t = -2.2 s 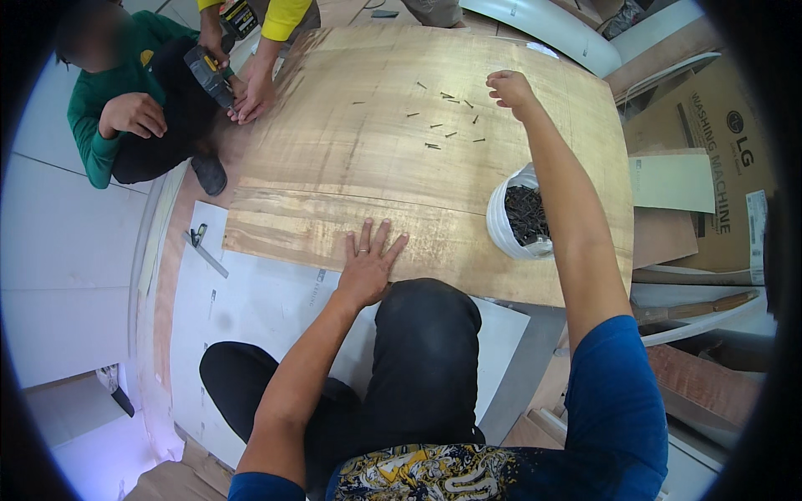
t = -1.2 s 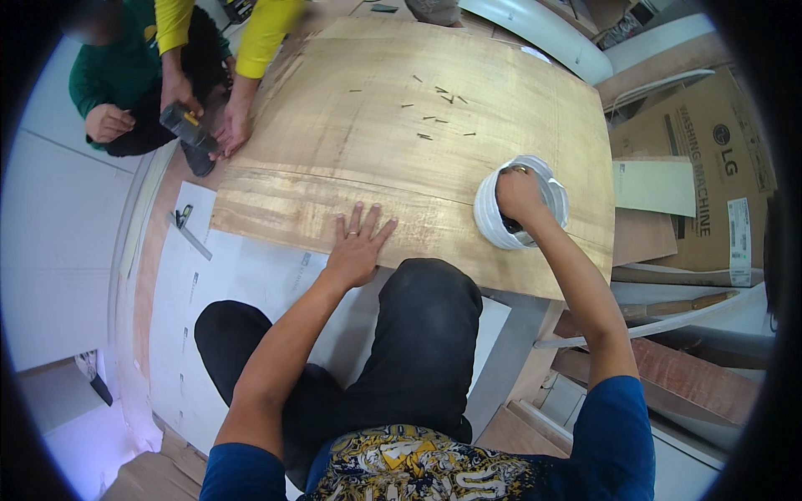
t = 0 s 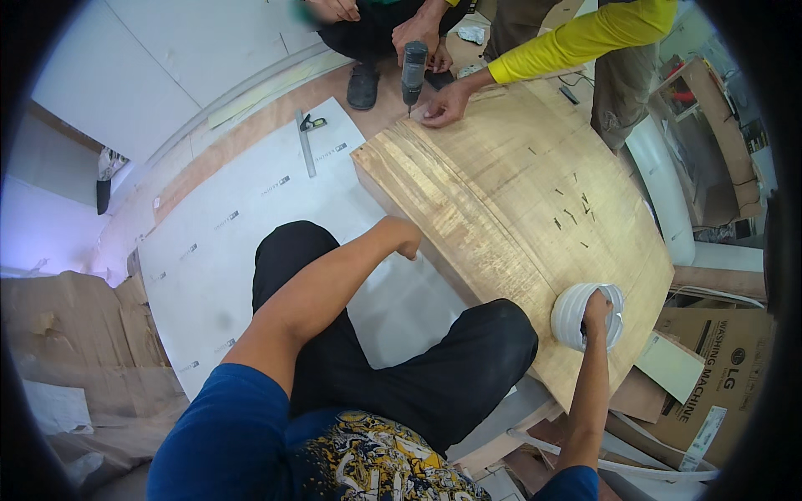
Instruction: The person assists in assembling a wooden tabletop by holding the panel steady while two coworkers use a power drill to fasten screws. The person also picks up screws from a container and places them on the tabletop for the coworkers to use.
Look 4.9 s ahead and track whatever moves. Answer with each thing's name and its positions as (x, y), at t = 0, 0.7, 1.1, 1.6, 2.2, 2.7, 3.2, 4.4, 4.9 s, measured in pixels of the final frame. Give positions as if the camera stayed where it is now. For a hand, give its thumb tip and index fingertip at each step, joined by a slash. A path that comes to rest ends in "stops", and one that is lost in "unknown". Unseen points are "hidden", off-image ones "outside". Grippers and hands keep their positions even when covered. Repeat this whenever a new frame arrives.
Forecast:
small dark screw: hidden hidden (608, 292) (614, 255) (515, 157) stops
left hand: (414, 262)/(403, 249) (409, 253)/(403, 241) (407, 254)/(396, 236) (409, 252)/(396, 236) (407, 249)/(390, 235) (408, 250)/(391, 235) (407, 251)/(395, 236) (417, 255)/(407, 241) (408, 253)/(396, 237)
right hand: (583, 298)/(585, 297) (583, 292)/(585, 293) (615, 295)/(612, 296) (631, 261)/(625, 260) (590, 299)/(588, 300) (581, 291)/(580, 293) (578, 295)/(577, 294) (585, 298)/(586, 300) (623, 310)/(619, 307)

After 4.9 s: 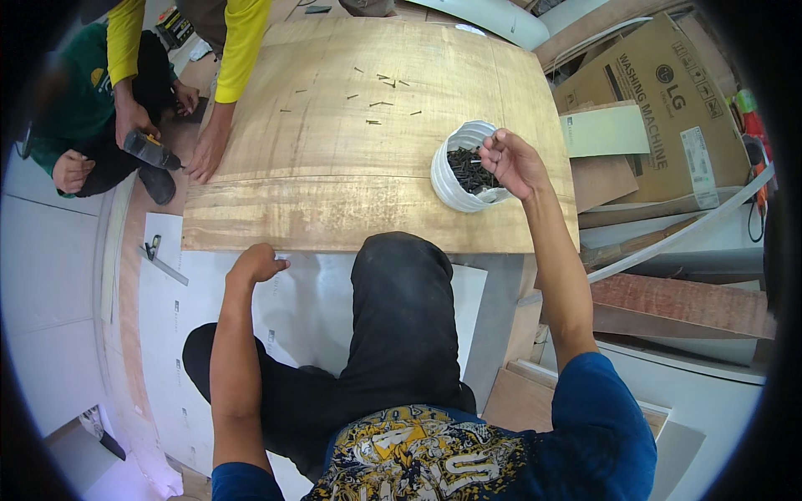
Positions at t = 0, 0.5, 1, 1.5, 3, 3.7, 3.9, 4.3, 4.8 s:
white plastic screw container: (471, 168) (470, 166) (476, 110) stops
small dark screw: (491, 142) (443, 171) (407, 193) hidden hidden hidden hidden hidden hidden
left hand: (286, 268)/(268, 266) (283, 268)/(264, 268) (285, 269)/(269, 265) (292, 265)/(279, 261) (312, 250)/(306, 240) (382, 254)/(399, 222) (377, 252)/(396, 224) (373, 251)/(394, 222) (370, 253)/(387, 219)
right hand: (496, 135)/(490, 135) (447, 213)/(445, 215) (416, 171)/(418, 155) (437, 206)/(437, 199) (444, 194)/(448, 192) (499, 255)/(497, 257) (484, 260)/(476, 258) (465, 265)/(462, 258) (496, 259)/(496, 253)

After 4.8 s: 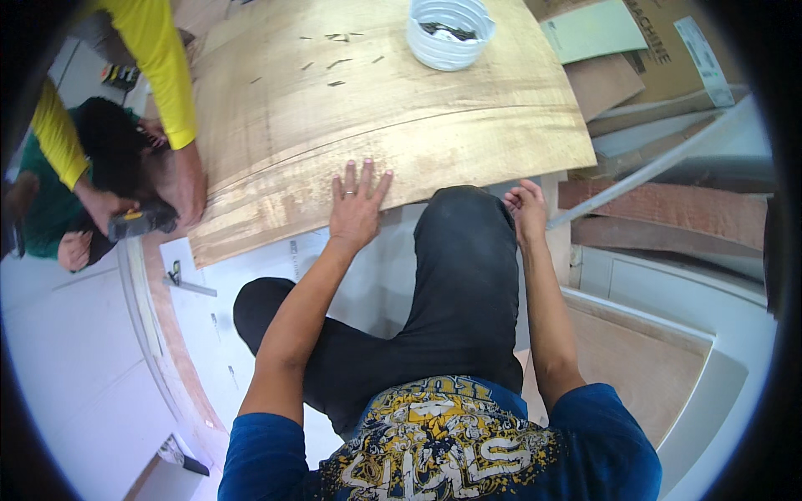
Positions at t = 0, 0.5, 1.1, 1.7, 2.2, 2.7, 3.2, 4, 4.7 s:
left hand: (381, 211)/(389, 172) (369, 203)/(367, 219) (376, 191)/(373, 198) (374, 190)/(377, 194) (375, 193)/(377, 198) (373, 194)/(379, 197) (374, 193)/(381, 196) (369, 200)/(373, 203) (361, 201)/(369, 204)
right hand: (518, 188)/(517, 181) (509, 197)/(499, 195) (518, 204)/(510, 207) (520, 164)/(517, 169) (478, 133)/(479, 113) (481, 132)/(484, 114) (479, 130)/(483, 116) (476, 143)/(477, 137) (473, 141)/(475, 134)

